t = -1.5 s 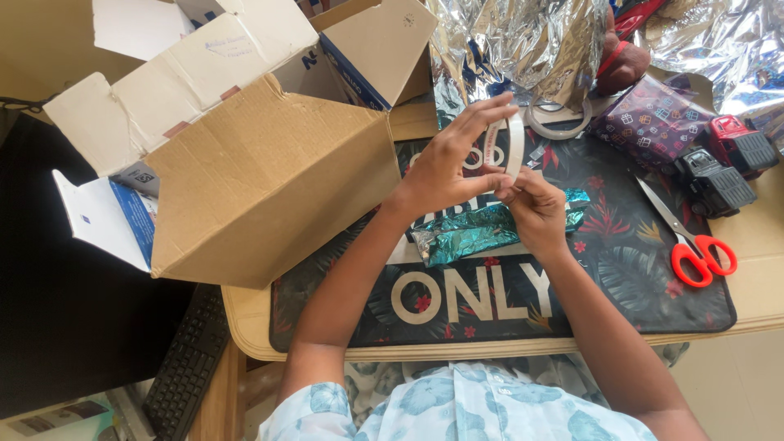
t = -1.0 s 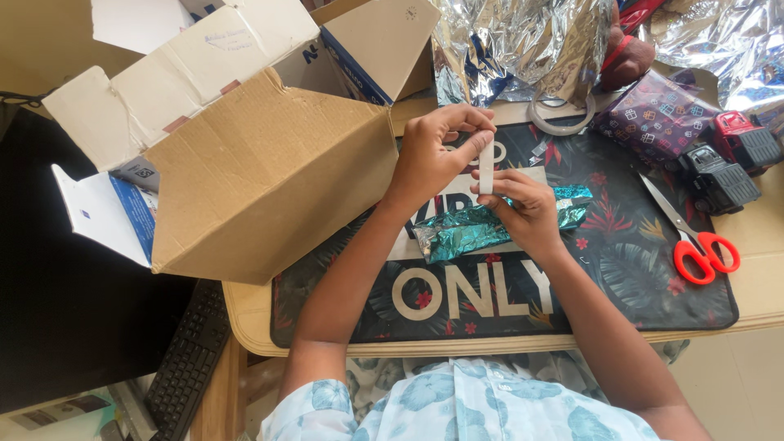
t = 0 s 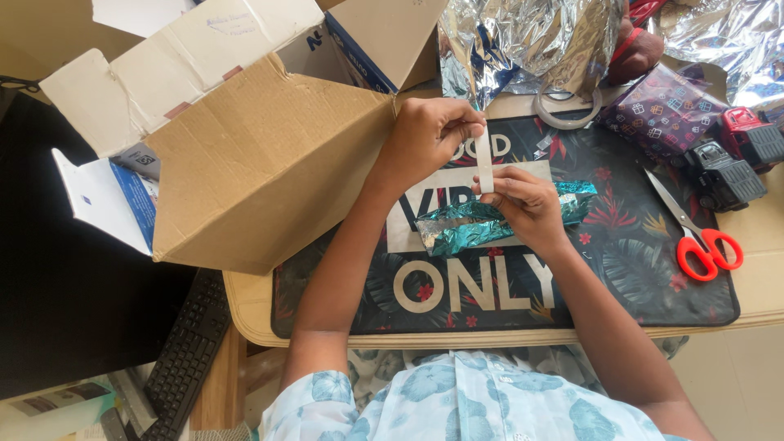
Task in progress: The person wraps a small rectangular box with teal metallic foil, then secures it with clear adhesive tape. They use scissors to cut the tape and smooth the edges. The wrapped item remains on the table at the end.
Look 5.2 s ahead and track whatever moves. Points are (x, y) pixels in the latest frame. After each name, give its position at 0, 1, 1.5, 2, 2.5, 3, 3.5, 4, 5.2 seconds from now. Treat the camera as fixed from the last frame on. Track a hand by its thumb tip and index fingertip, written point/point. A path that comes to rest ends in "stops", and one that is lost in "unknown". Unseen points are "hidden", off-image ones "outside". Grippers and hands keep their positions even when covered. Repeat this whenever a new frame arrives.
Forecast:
roll of clear adhesive tape: (484, 160) (482, 175) (494, 170) (495, 163) (493, 168) (495, 167) (502, 147) (496, 154) (484, 177)
left hand: (480, 126)/(479, 120) (453, 178)/(455, 164) (467, 166)/(464, 165) (481, 163)/(480, 165) (465, 163)/(467, 170) (470, 157)/(476, 162) (487, 126)/(476, 123) (475, 131)/(465, 132) (484, 114)/(491, 119)
right hand: (481, 197)/(476, 184) (511, 190)/(502, 181) (524, 179)/(515, 170) (531, 175)/(520, 169) (528, 179)/(515, 164) (529, 177)/(515, 164) (533, 173)/(524, 169) (524, 177)/(515, 161) (520, 176)/(524, 167)

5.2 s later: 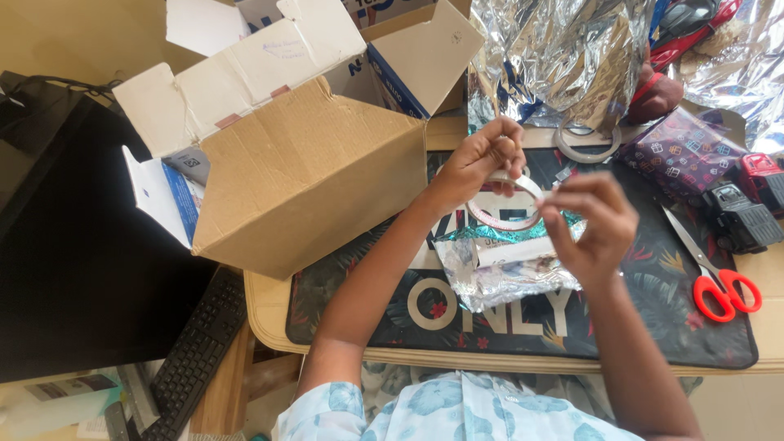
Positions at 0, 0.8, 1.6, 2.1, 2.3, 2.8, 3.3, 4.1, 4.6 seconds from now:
roll of clear adhesive tape: (505, 202) (497, 228) (494, 202) (504, 199) (491, 195) (500, 174) (530, 168) (497, 186) (493, 193)
left hand: (509, 143)/(515, 149) (504, 183)/(528, 138) (531, 225)/(544, 114) (547, 223)/(525, 100) (531, 214)/(502, 78) (527, 180)/(515, 62) (533, 172)/(546, 102) (534, 186)/(540, 151) (518, 178)/(524, 145)
right hand: (541, 204)/(546, 196) (523, 186)/(517, 173) (515, 206)/(512, 198) (530, 211)/(519, 193) (525, 214)/(504, 198) (522, 174)/(526, 164) (538, 151)/(540, 138) (552, 138)/(545, 129) (679, 220)/(688, 205)

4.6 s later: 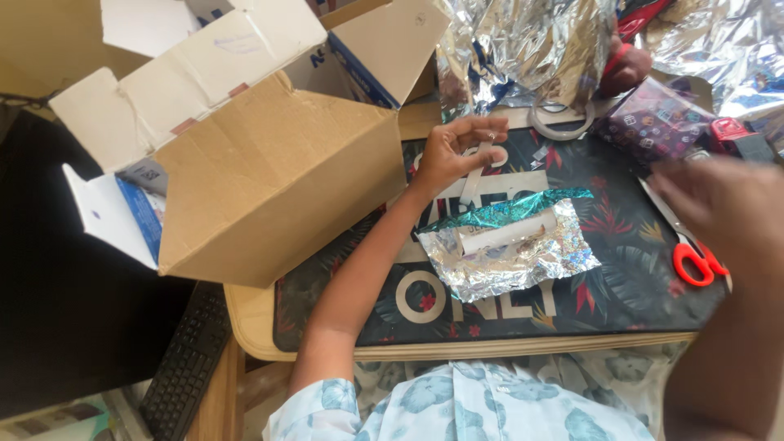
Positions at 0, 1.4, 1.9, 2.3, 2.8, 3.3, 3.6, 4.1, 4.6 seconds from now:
red-handled scissors: (684, 238) (577, 186) (555, 176) (560, 167) (555, 165) (563, 160) (648, 181) (648, 220) (646, 221)
left hand: (499, 158)/(502, 125) (502, 174)/(506, 125) (502, 179)/(506, 122) (502, 178)/(506, 124) (502, 177)/(508, 123) (501, 179)/(503, 117) (497, 175)/(494, 105) (502, 165)/(469, 77) (528, 179)/(531, 92)
right hand: (660, 188)/(668, 173) (608, 210)/(592, 198) (582, 204)/(567, 185) (588, 187)/(573, 174) (578, 185)/(564, 175) (592, 177)/(580, 167) (664, 203)/(665, 192) (640, 231)/(672, 214) (564, 173)/(570, 144)

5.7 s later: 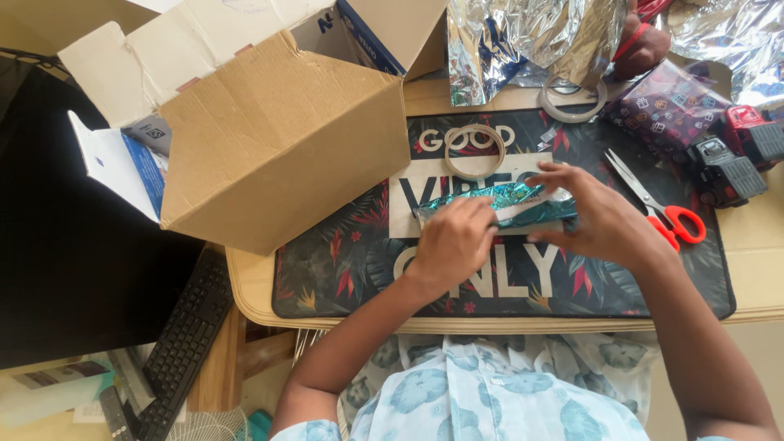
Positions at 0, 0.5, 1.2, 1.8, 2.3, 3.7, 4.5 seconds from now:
small box in teal metallic foil: (503, 208) (504, 207) (506, 204) (506, 208) (505, 208) (511, 197) (596, 153)
left hand: (490, 229)/(489, 217) (486, 220)/(488, 194) (500, 209)/(489, 169) (503, 214)/(491, 169) (500, 215)/(492, 172) (503, 220)/(496, 183) (571, 222)/(552, 149)
right hand: (536, 241)/(541, 178) (527, 201)/(534, 168) (529, 196)/(524, 186) (514, 204)/(514, 192) (511, 202)/(510, 188) (579, 172)/(581, 156) (567, 190)/(652, 148)

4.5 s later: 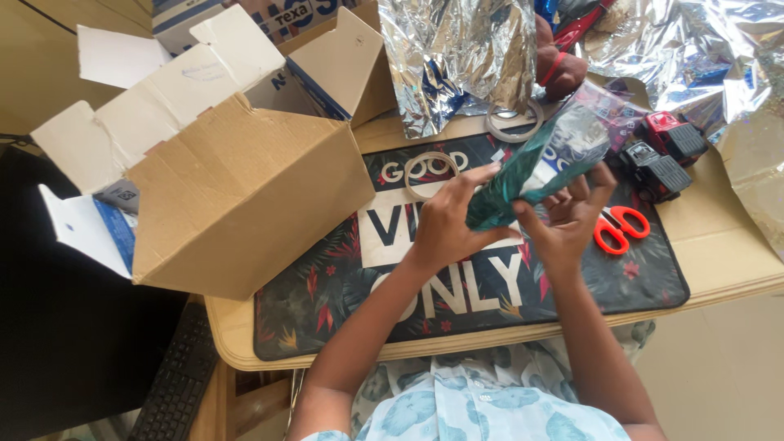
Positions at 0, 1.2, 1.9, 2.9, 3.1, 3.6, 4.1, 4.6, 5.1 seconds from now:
small box in teal metallic foil: (534, 169) (462, 191) (465, 192) (473, 189) stops
left hand: (519, 233)/(493, 169) (470, 169)/(455, 156) (442, 163)/(435, 149) (464, 190)/(449, 177) (464, 191)/(456, 180) (454, 224)/(466, 183) (475, 196)/(475, 186) (474, 204)/(454, 136) (484, 196)/(431, 130)
right hand: (514, 204)/(583, 160) (463, 210)/(494, 164) (464, 217)/(510, 164) (470, 209)/(504, 175) (469, 207)/(505, 174) (469, 211)/(507, 174) (475, 213)/(511, 178) (481, 209)/(514, 171) (472, 199)/(492, 164)

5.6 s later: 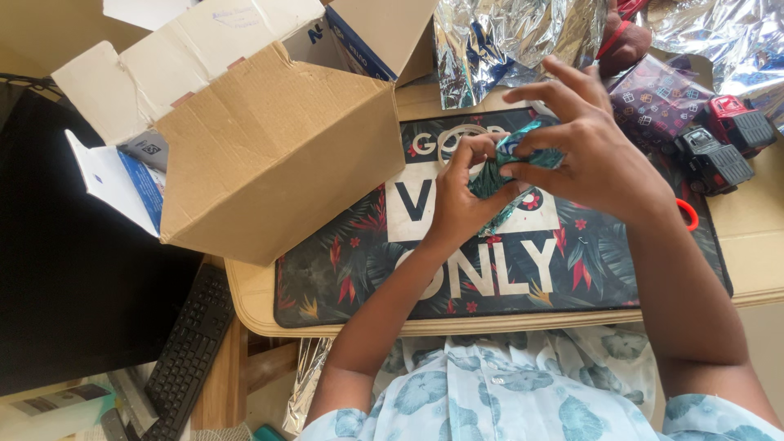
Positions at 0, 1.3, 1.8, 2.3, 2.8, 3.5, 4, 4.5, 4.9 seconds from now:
roll of clear adhesive tape: (464, 143) (464, 143) (464, 143) (464, 143) (464, 143) (464, 143) (464, 143) (459, 148) (458, 115)
small box in teal metallic foil: (512, 169) (508, 166) (504, 171) (512, 170) (513, 163) (513, 184) (530, 222) (515, 234) (516, 208)
left hand: (521, 183)/(493, 152) (503, 173)/(495, 165) (510, 178)/(498, 168) (518, 190)/(509, 175) (514, 178)/(520, 168) (519, 181)/(507, 134) (553, 257)/(564, 231) (535, 277)/(558, 267) (536, 248)/(557, 234)
right hand: (515, 179)/(521, 164) (511, 174)/(478, 134) (522, 183)/(515, 169) (540, 183)/(538, 177) (680, 352)/(673, 334) (623, 328)/(613, 312) (495, 163)/(482, 143) (468, 190)/(469, 167) (484, 147)/(480, 130)

